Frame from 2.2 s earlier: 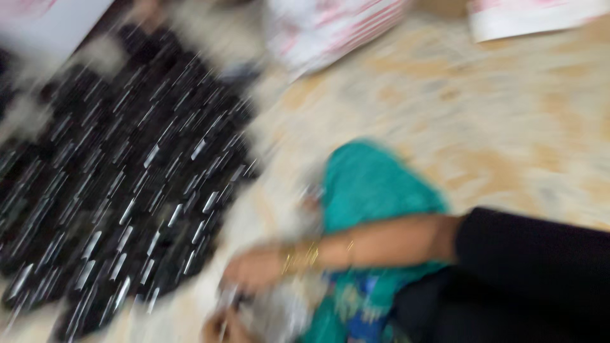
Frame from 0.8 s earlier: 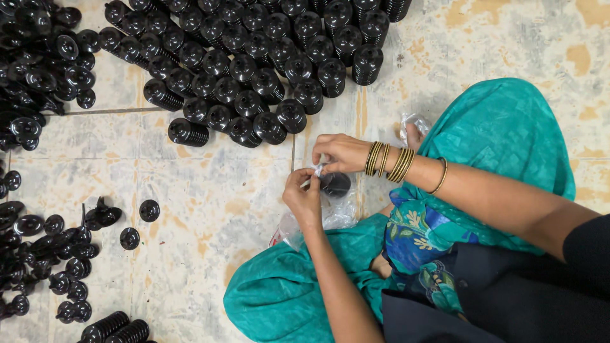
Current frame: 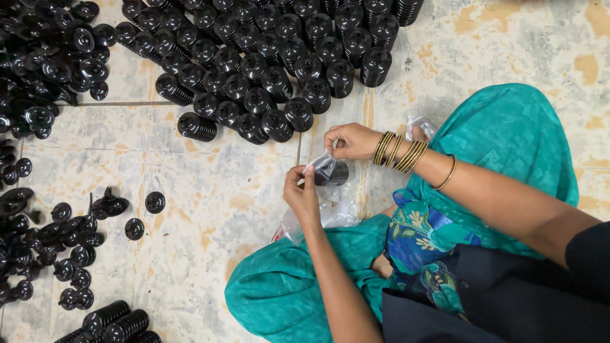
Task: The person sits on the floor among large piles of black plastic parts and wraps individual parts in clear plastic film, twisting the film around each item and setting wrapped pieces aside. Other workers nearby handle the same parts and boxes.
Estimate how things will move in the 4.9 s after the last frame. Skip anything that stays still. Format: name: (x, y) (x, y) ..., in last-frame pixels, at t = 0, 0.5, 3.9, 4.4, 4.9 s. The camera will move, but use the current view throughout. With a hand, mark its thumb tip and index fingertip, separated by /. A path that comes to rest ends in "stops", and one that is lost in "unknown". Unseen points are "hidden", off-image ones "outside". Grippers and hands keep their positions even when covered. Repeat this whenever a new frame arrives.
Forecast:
stack of black plastic discs in a clear bag: (331, 171) (338, 164) hidden (332, 166) (329, 184)
left hand: (311, 167)/(310, 170) (316, 167)/(314, 165) (324, 166)/(330, 164) (313, 164)/(317, 164) (312, 168)/(317, 172)
right hand: (332, 159)/(328, 153) (338, 152)/(329, 149) (297, 183)/(297, 177) (343, 164)/(319, 145) (347, 172)/(329, 161)

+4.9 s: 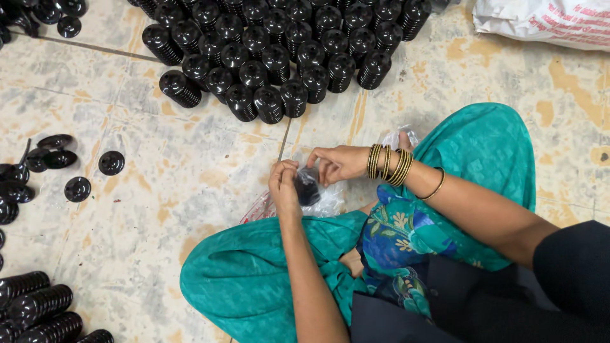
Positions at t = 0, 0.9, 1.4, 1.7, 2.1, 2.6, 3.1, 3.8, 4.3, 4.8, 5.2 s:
stack of black plastic discs in a clear bag: (306, 189) (304, 145) (304, 169) (304, 168) (329, 181) (337, 178) (326, 176) (313, 161) (315, 167) (315, 165) (321, 171)
left hand: (291, 169)/(295, 174) (287, 169)/(290, 172) (296, 167)/(299, 168) (300, 168)/(303, 168) (308, 171)/(311, 171) (317, 174)/(319, 174) (311, 175)/(311, 176) (316, 166)/(314, 168) (310, 164)/(307, 165) stops
right hand: (327, 178)/(310, 164) (327, 159)/(323, 164) (324, 186)/(320, 185) (323, 185)/(321, 181) (316, 169)/(314, 165) (321, 167)/(319, 163) (320, 172)/(317, 163) (321, 169)/(316, 160) (320, 165)/(316, 155) (319, 166)/(317, 160) (321, 165)/(321, 157)

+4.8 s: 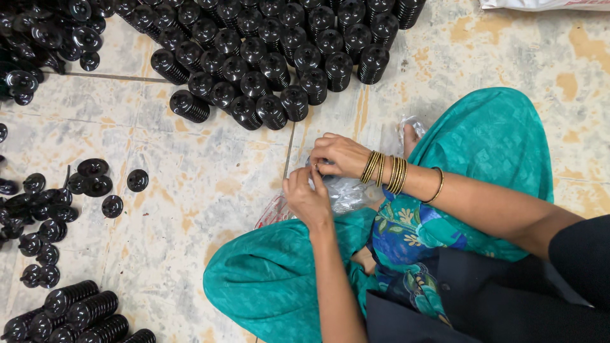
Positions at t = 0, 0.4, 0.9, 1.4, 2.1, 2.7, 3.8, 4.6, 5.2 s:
left hand: (314, 169)/(312, 170) (313, 170)/(314, 169) (312, 171)/(313, 170) (311, 172)/(309, 171) (316, 173)/(314, 163) (316, 165)/(314, 164) (306, 164)/(310, 163) (304, 167)/(308, 167) (296, 167)/(300, 164)

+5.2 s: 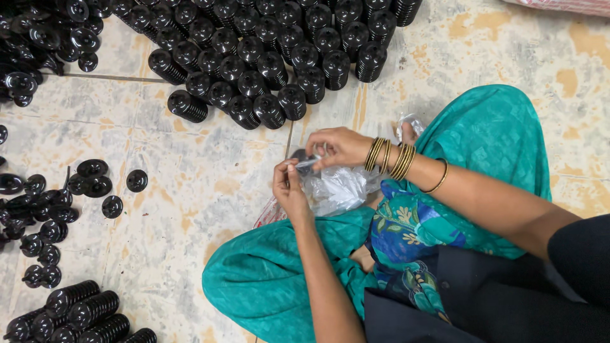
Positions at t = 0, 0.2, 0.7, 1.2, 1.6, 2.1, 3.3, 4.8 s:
stack of black plastic discs in a clear bag: (304, 161) (308, 163) (309, 163) (309, 167) (306, 176) (308, 178) (326, 200) (329, 206)
left hand: (292, 165)/(295, 162) (295, 164)/(300, 163) (290, 165)/(296, 166) (289, 167)/(295, 168) (273, 172)/(277, 171) (294, 170)/(298, 169) (298, 198)/(299, 193) (299, 188)/(305, 185)
right hand: (317, 167)/(312, 157) (314, 169)/(314, 163) (327, 171)/(326, 160) (335, 162)/(331, 159) (328, 163)/(324, 162) (322, 168)/(319, 163) (343, 173)/(341, 169) (316, 197)/(307, 193)

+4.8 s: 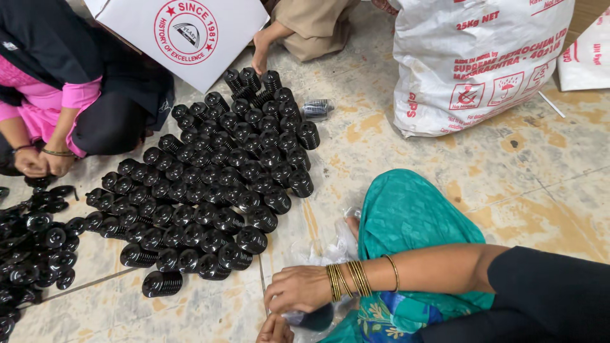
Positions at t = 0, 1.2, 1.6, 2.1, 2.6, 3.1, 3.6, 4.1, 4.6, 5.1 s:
stack of black plastic discs in a clear bag: (313, 315) (297, 313) (293, 310) (294, 313) (305, 313) (300, 322) (311, 321) (304, 312) (293, 308) (297, 308)
left hand: (283, 309)/(289, 303) (280, 311)/(283, 312) (279, 309)/(283, 309) (280, 310)/(282, 311) (294, 314)/(296, 314) (285, 319)/(287, 319) (292, 318)/(291, 320) (289, 312)/(290, 310) (285, 311)/(285, 309) (285, 308)/(284, 307)
right hand: (288, 315)/(278, 314) (289, 310)/(276, 300) (288, 308)/(279, 305) (285, 307)/(281, 301) (289, 307)/(288, 302) (295, 319)/(285, 310) (299, 321)/(296, 312) (297, 308)/(293, 301) (296, 312)/(292, 304) (296, 306)/(302, 297)

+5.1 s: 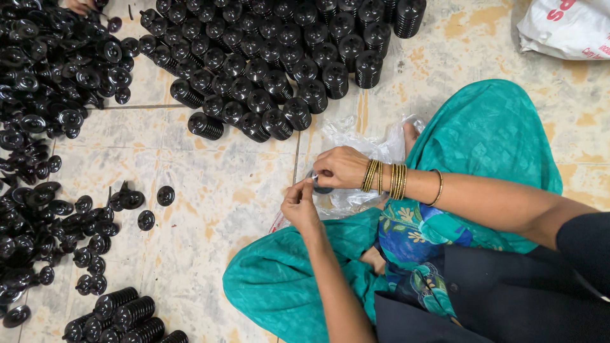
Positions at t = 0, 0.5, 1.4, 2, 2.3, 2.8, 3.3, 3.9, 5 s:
stack of black plastic discs in a clear bag: (320, 183) (321, 183) (332, 199) (332, 196) (330, 192) (335, 185) (341, 185) (335, 173) (344, 178)
left hand: (309, 180)/(308, 179) (309, 186)/(309, 185) (323, 187)/(323, 186) (322, 183)/(325, 183) (324, 181)/(326, 181) (322, 177)/(324, 177) (324, 179)/(325, 177) (320, 162)/(322, 162) (340, 184)/(335, 169)
right hand: (321, 180)/(329, 175) (330, 181)/(333, 174) (327, 184)/(327, 180) (330, 184)/(325, 177) (323, 169)/(311, 145) (301, 53)/outside (327, 177)/(314, 169) (333, 163)/(329, 158) (343, 167)/(342, 162)

